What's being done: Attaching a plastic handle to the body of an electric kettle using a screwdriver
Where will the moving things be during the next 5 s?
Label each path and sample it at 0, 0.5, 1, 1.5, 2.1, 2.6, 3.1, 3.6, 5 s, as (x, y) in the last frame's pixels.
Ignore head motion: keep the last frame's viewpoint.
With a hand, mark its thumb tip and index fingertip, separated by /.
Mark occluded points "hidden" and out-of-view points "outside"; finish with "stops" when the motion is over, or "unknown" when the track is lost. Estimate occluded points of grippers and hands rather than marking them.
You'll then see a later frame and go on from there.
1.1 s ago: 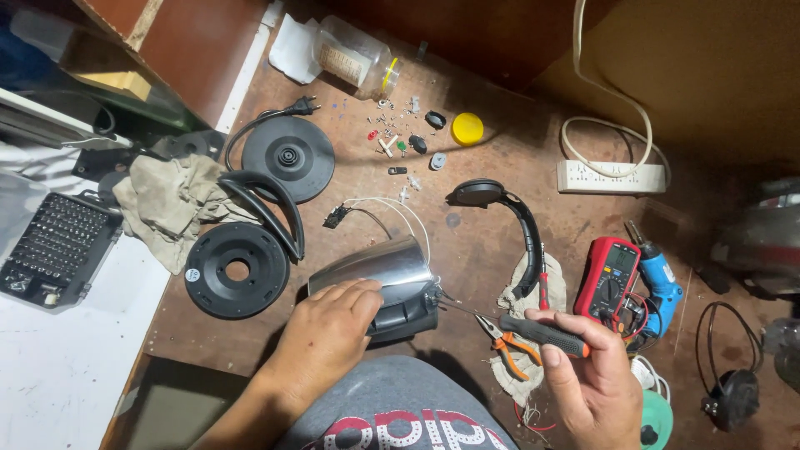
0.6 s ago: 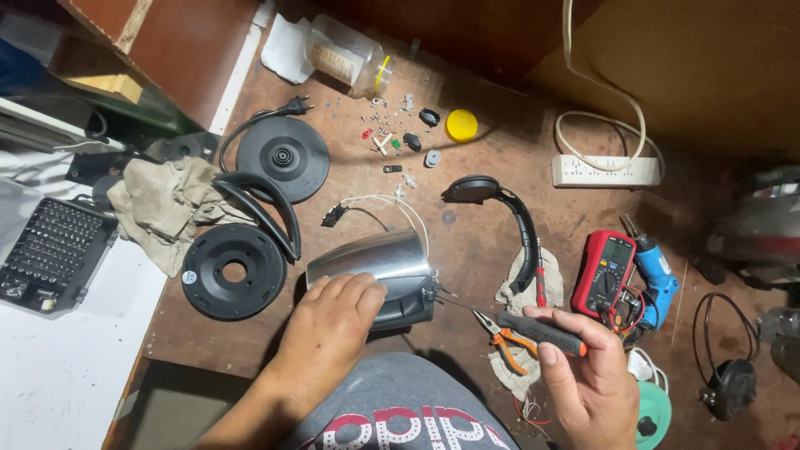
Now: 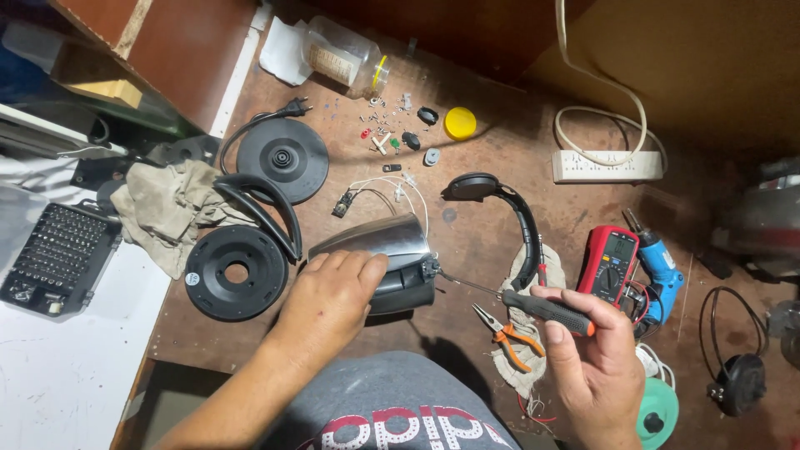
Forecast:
black and orange screwdriver: (525, 302) (505, 291) (496, 290) (467, 282) (453, 262) hidden hidden hidden hidden
left hand: (347, 293)/(374, 272) (348, 292)/(369, 272) (348, 292)/(367, 274) (348, 290)/(366, 276) (345, 288)/(365, 276) (346, 287)/(366, 272) (345, 280)/(365, 271) (351, 277)/(368, 269) (349, 275)/(363, 272)
right hand: (552, 325)/(565, 297) (524, 313)/(540, 280) (510, 314)/(521, 280) (470, 307)/(468, 272) (473, 269)/(471, 258) (486, 279)/(445, 233) (440, 262)/(452, 241) (464, 278)/(420, 240) (426, 275)/(450, 249)

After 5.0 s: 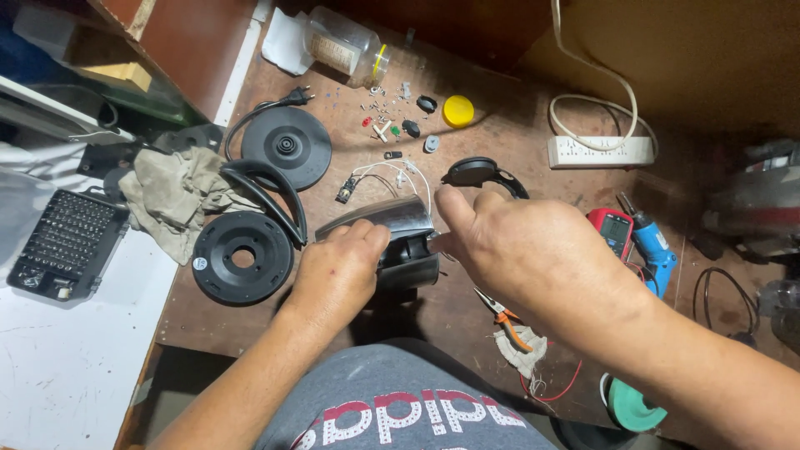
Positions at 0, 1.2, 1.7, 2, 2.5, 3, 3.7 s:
right hand: (437, 243)/(460, 217) (467, 255)/(450, 218) (489, 244)/(468, 241) (513, 252)/(460, 229) (492, 250)/(486, 247) (453, 234)/(497, 228) (475, 244)/(493, 219)

